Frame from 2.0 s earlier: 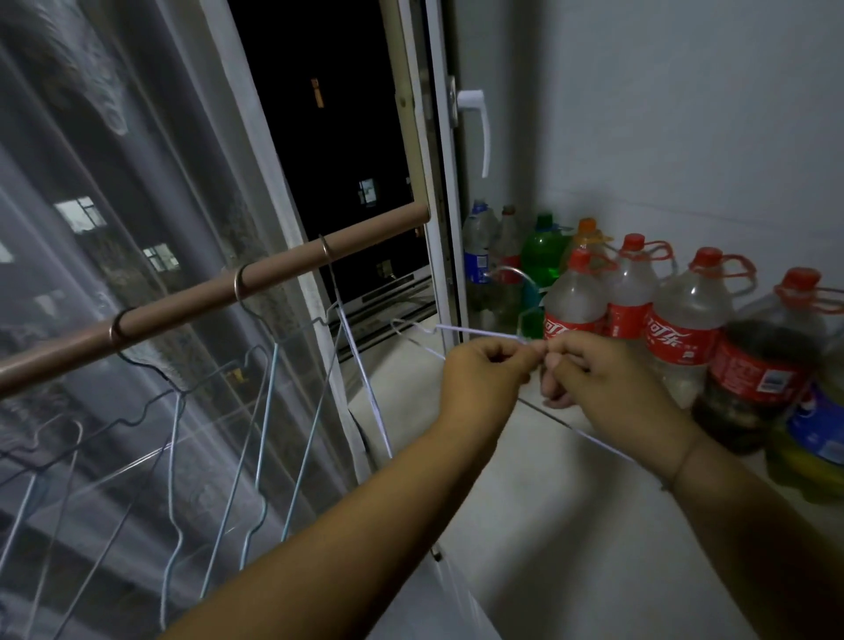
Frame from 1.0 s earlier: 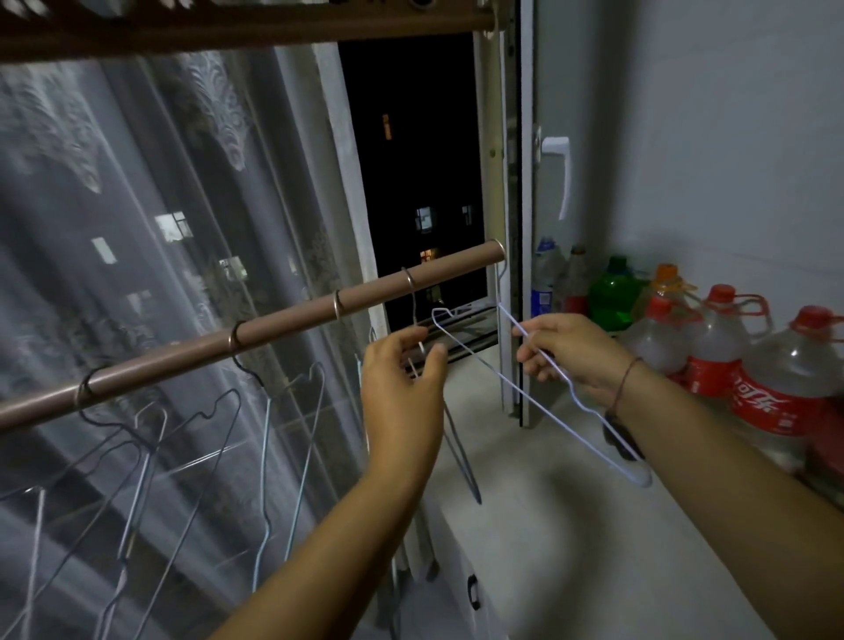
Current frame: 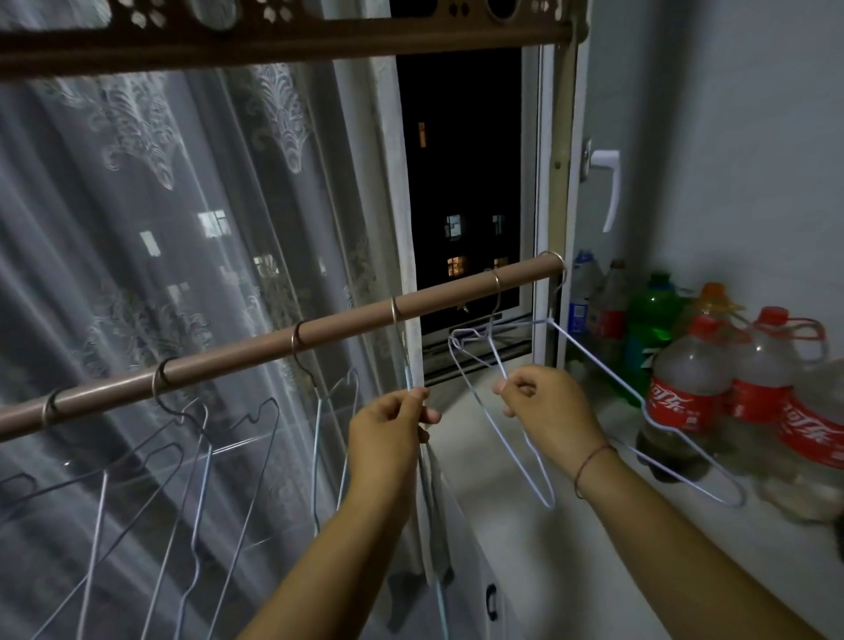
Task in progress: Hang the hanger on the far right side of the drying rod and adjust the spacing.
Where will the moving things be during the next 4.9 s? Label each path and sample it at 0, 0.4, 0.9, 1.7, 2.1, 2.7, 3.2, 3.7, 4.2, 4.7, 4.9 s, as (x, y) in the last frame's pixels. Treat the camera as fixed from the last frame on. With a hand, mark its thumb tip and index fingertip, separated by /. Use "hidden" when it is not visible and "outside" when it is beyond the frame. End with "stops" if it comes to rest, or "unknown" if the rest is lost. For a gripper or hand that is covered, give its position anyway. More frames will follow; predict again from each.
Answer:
lavender wire hanger: (504, 402) (498, 403) (480, 399) (480, 399) (480, 399) (480, 399) (480, 399) (480, 399) hidden hidden hidden
light blue wire hanger: (422, 455) (425, 459) (421, 462) (440, 462) (440, 462) (440, 462) (440, 462) (440, 462) (440, 462) hidden hidden
pale blue wire hanger: (330, 449) (330, 449) (330, 449) (224, 538) (211, 531) (105, 548) (70, 573) (70, 573) (70, 573) hidden hidden
pale pink wire hanger: (185, 515) (185, 515) (185, 515) (119, 560) (82, 596) (37, 634) (25, 630) (53, 604) outside (34, 631) (34, 631)
periwinkle wire hanger: hidden hidden (25, 587) (25, 587) (25, 587) outside (30, 544) outside outside stops
left hand: (413, 388)/(433, 385) (412, 383)/(432, 393) (405, 396)/(421, 402) (104, 496)/(111, 480) (83, 511)/(111, 506) outside outside outside outside outside outside
right hand: (500, 378)/(494, 400) (487, 380)/(487, 402) (498, 382)/(490, 390) (191, 492)/(208, 456) (202, 499)/(196, 505) (115, 509)/(133, 476) (27, 564)/(36, 579) (32, 555)/(27, 587) (6, 561)/(7, 564) outside outside

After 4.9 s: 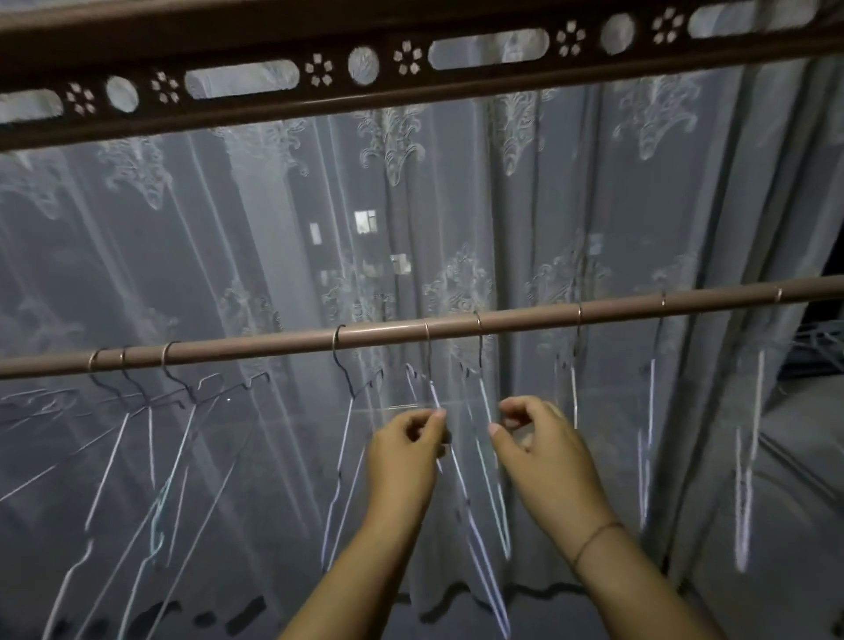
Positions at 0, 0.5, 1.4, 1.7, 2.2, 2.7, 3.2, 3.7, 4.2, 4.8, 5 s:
mint wire hanger: (488, 449) (503, 444) (521, 441) stops
lilac wire hanger: (459, 488) (442, 479) (414, 483) (388, 484) (389, 467) (380, 479) stops
periwinkle wire hanger: (346, 468) (346, 468) (362, 456) (328, 455) (312, 461) (326, 435) stops
teal wire hanger: (178, 501) (178, 501) (178, 501) (178, 501) (178, 501) (188, 475) (213, 468) (221, 470) (169, 458) (159, 497) (159, 497)
pale lavender wire hanger: (158, 468) (158, 468) (158, 468) (158, 468) (158, 468) (158, 468) (158, 468) (158, 468) (158, 468) (98, 467) (85, 474)
pink wire hanger: (99, 515) (99, 515) (99, 515) (99, 515) (99, 515) (106, 508) (109, 494) (62, 514) outside outside outside
left hand: (439, 408)/(450, 415) (429, 410)/(443, 417) (355, 417)/(353, 423) (307, 421)/(313, 425) (262, 423)/(262, 412) (144, 434)/(134, 435) (163, 442)/(165, 461) (105, 453)/(105, 468) (34, 466)/(35, 486) (6, 469)/outside (5, 468)/outside
right hand: (493, 416)/(496, 396) (500, 422)/(495, 413) (405, 433)/(413, 412) (385, 441)/(381, 435) (372, 426)/(395, 400) (157, 439)/(186, 408) (202, 443)/(207, 436) (213, 438)/(219, 435) (172, 442)/(194, 421) (101, 455)/(111, 458) (92, 456)/(100, 460)

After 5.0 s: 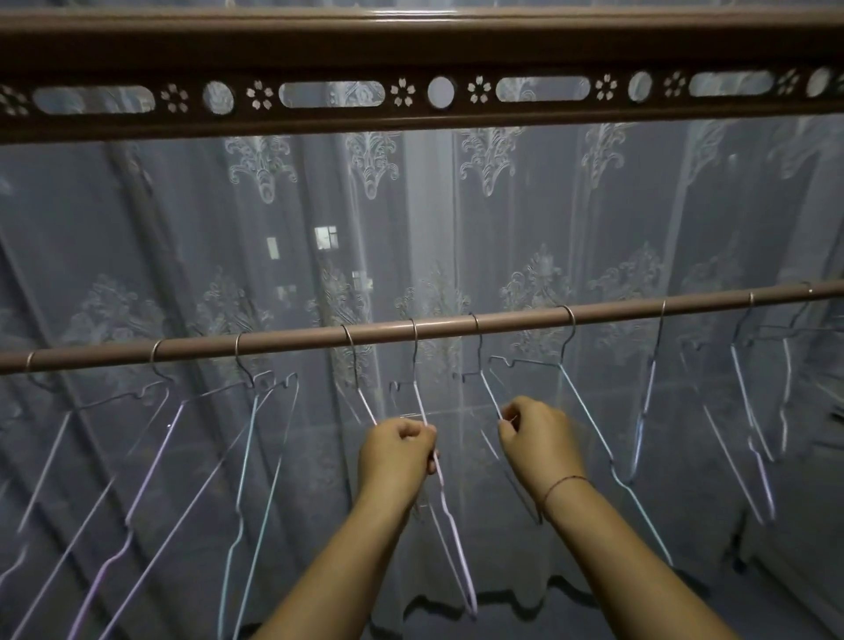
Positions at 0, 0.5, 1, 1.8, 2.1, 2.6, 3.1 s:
pale lavender wire hanger: (504, 429) (483, 416) (491, 450) hidden hidden hidden hidden
pink wire hanger: (442, 488) (424, 466) (424, 466) hidden hidden hidden hidden
pinkish white wire hanger: (363, 422) (337, 451) (336, 465) (243, 467) (243, 467) hidden hidden
purple wire hanger: (156, 501) (156, 501) (139, 532) (106, 482) (109, 472) (59, 444) hidden
left hand: (428, 426)/(442, 448) (389, 422)/(397, 433) (213, 453)/(209, 446) outside outside outside outside
right hand: (506, 412)/(502, 418) (486, 405)/(487, 383) (324, 449)/(326, 424) (66, 508)/(119, 441) (103, 512)/(128, 448) outside/(12, 435) outside

